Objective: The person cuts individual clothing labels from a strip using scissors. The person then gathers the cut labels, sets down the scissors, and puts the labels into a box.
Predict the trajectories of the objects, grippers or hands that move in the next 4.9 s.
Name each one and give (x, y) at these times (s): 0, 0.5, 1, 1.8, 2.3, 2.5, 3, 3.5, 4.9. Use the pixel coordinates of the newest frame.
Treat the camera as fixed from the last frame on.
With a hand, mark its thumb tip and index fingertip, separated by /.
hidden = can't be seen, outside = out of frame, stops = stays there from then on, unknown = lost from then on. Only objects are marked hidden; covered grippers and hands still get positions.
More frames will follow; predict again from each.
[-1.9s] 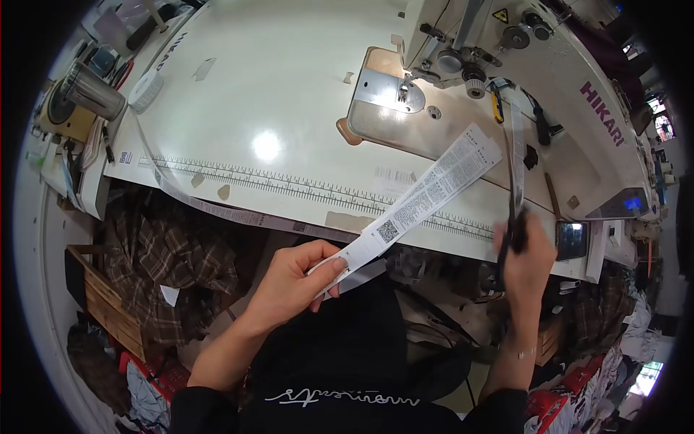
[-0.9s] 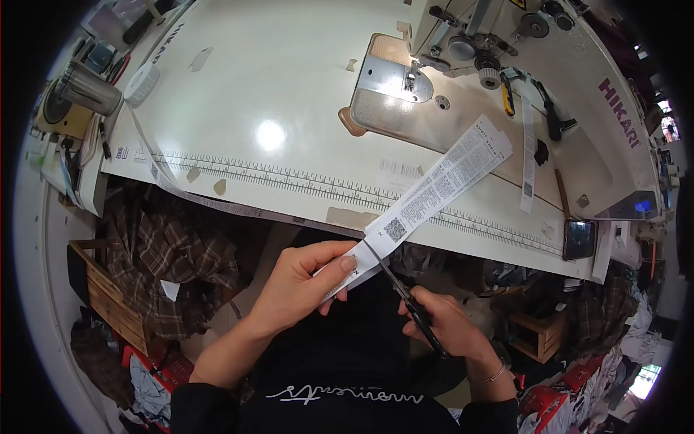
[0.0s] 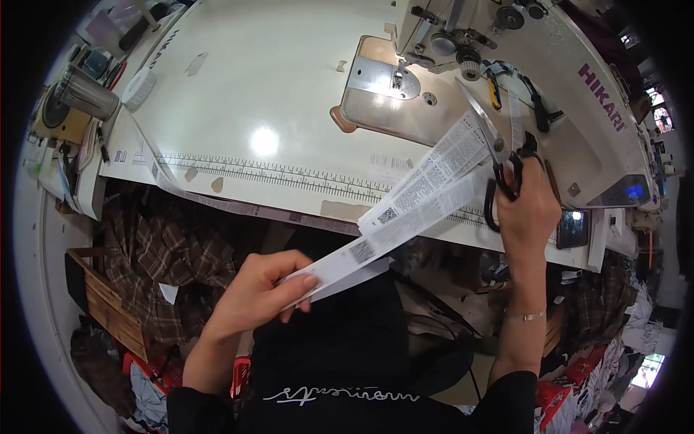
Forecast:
black-handled scissors: (500, 157) (426, 298) (397, 295) (399, 268) (498, 170) (438, 284) (390, 299) (387, 298) (500, 196)
long white printed label strip: (342, 264) (354, 238) (350, 256) (368, 294) (337, 248) (343, 246) (340, 248) (336, 266) (308, 285)
left hand: (316, 278)/(316, 284) (342, 246)/(346, 255) (349, 251)/(360, 252) (371, 298)/(366, 296) (327, 253)/(331, 258) (333, 251)/(338, 257) (332, 256)/(336, 255) (341, 259)/(340, 263) (267, 300)/(268, 308)
right hand: (505, 174)/(516, 169) (422, 335)/(429, 317) (391, 329)/(398, 306) (385, 300)/(396, 291) (497, 191)/(511, 181) (428, 313)/(441, 297) (388, 339)/(403, 317) (380, 336)/(400, 313) (481, 223)/(495, 218)

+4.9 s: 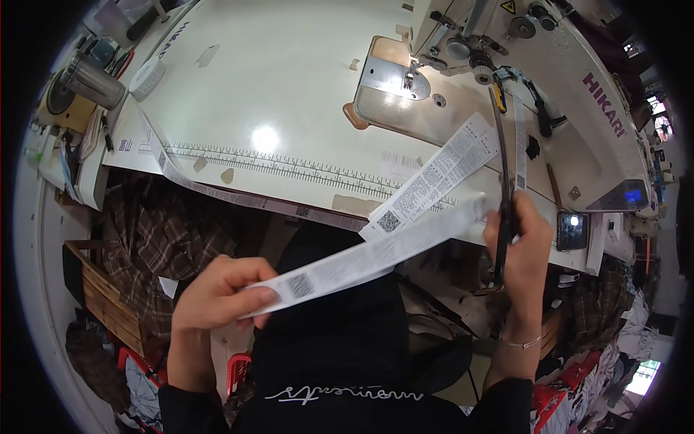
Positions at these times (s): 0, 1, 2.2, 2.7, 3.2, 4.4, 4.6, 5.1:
black-handled scissors: (506, 195) (491, 246) (410, 283) (498, 172) (484, 249) (402, 291) (402, 289) (414, 283)
long white printed label strip: (320, 278) (364, 241) (367, 299) (330, 270) (357, 251) (352, 259) (353, 259) (356, 287)
left hand: (277, 293)/(276, 301) (356, 248)/(356, 259) (377, 296)/(372, 295) (305, 289)/(305, 292) (342, 257)/(343, 264) (356, 260)/(363, 253) (357, 260)/(365, 253) (359, 290)/(365, 284)
right hand: (487, 221)/(501, 217) (467, 261)/(484, 250) (396, 319)/(403, 303) (500, 195)/(512, 189) (466, 269)/(482, 259) (397, 330)/(412, 307) (396, 328)/(413, 307) (400, 320)/(411, 307)

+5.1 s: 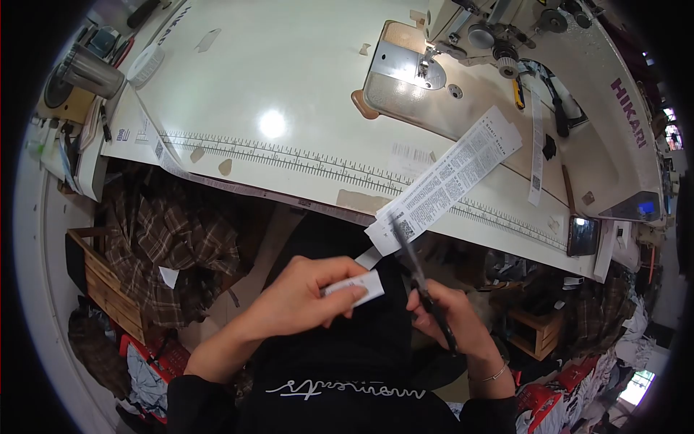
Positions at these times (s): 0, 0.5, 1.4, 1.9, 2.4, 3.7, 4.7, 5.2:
black-handled scissors: (421, 284) (511, 184) (434, 311) (417, 292) (420, 295) (458, 312) (413, 298) (491, 215)
long white printed label strip: (360, 289) (355, 276) (368, 247) (367, 260) (367, 262) (368, 251) (363, 264) (363, 284)
left hand: (363, 292)/(369, 284) (334, 292)/(334, 292) (355, 254)/(356, 263) (360, 263)/(374, 246) (361, 266)/(372, 247) (355, 259)/(354, 268) (357, 269)/(368, 257) (340, 302)/(338, 300)
right hand: (404, 323)/(416, 309) (506, 211)/(519, 203) (429, 350)/(443, 324) (409, 333)/(429, 309) (406, 331)/(430, 311) (446, 331)/(460, 311) (402, 332)/(419, 314) (476, 242)/(491, 243)

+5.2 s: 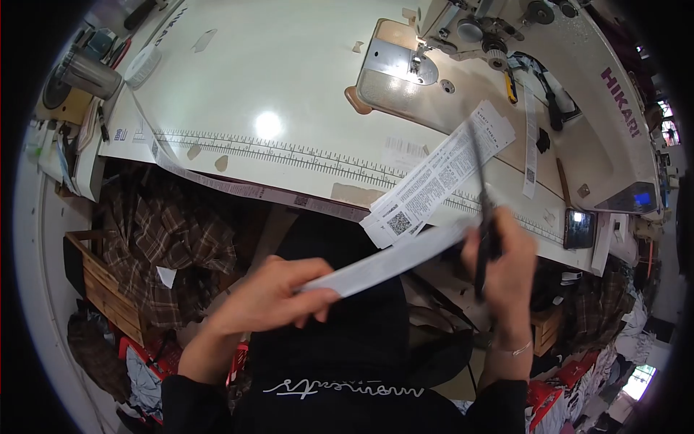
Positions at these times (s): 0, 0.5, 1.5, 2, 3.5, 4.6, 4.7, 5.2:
black-handled scissors: (485, 206) (506, 238) (409, 285) (410, 286) (450, 300) (417, 291) (417, 291) (472, 207)
long white printed label strip: (358, 277) (357, 246) (358, 256) (361, 257) (362, 246) (358, 259) (356, 267) (362, 277)
left hand: (336, 295)/(334, 294) (346, 255)/(349, 261) (349, 258)/(366, 245) (351, 258)/(368, 243) (352, 252)/(356, 258) (348, 264)/(363, 242) (345, 270)/(360, 249) (344, 291)/(347, 288)
right hand: (471, 234)/(486, 234) (482, 256)/(501, 250) (402, 328)/(420, 303) (400, 326)/(424, 302) (442, 328)/(454, 311) (406, 325)/(428, 308) (409, 326)/(430, 308) (457, 245)/(466, 232)

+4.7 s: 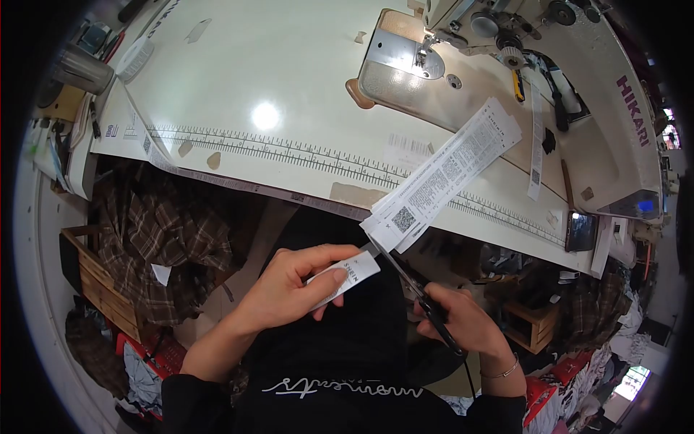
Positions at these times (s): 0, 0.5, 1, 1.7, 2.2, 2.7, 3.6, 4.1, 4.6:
black-handled scissors: (418, 293) (478, 211) (495, 237) (403, 292) (414, 279) (417, 202) (392, 273) (511, 128) (526, 154)
long white printed label strip: (356, 270) (362, 281) (356, 243) (348, 257) (371, 301) (379, 299) (375, 306) (331, 257) (355, 237)
stack of cut white labels: (445, 175) (445, 175) (445, 175) (445, 175) (445, 175) (449, 172) (447, 159) stops
left hand: (344, 273)/(360, 251) (343, 297)/(346, 292) (350, 253)/(350, 263) (366, 258)/(359, 267) (380, 306)/(373, 300) (387, 306)/(381, 300) (387, 323)/(372, 290) (292, 278)/(294, 282) (342, 246)/(345, 248)
right hand: (409, 329)/(430, 310) (461, 249)/(471, 237) (468, 262)/(491, 249) (394, 334)/(416, 307) (397, 322)/(406, 306) (438, 226)/(455, 200) (381, 314)/(392, 291) (526, 156)/(535, 140) (529, 176)/(548, 159)

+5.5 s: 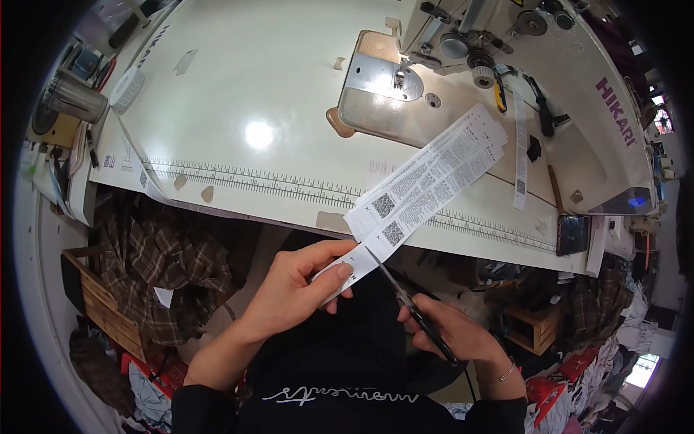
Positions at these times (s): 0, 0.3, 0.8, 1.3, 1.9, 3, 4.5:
black-handled scissors: (407, 301) (407, 297) (412, 296) (454, 233) (491, 244) (410, 295) (388, 297)
long white printed label strip: (354, 265) (354, 266) (355, 266) (367, 295) (346, 257) (351, 302) (342, 263)
left hand: (348, 268)/(358, 249) (350, 269)/(361, 248) (351, 272)/(361, 251) (353, 312)/(355, 300) (336, 267)/(340, 271) (354, 304)/(361, 298) (332, 268)/(347, 256)
right hand: (403, 343)/(408, 318) (403, 343)/(412, 315) (404, 332)/(421, 316) (434, 270)/(445, 264) (460, 275)/(478, 261) (395, 333)/(407, 316) (383, 342)/(404, 318)

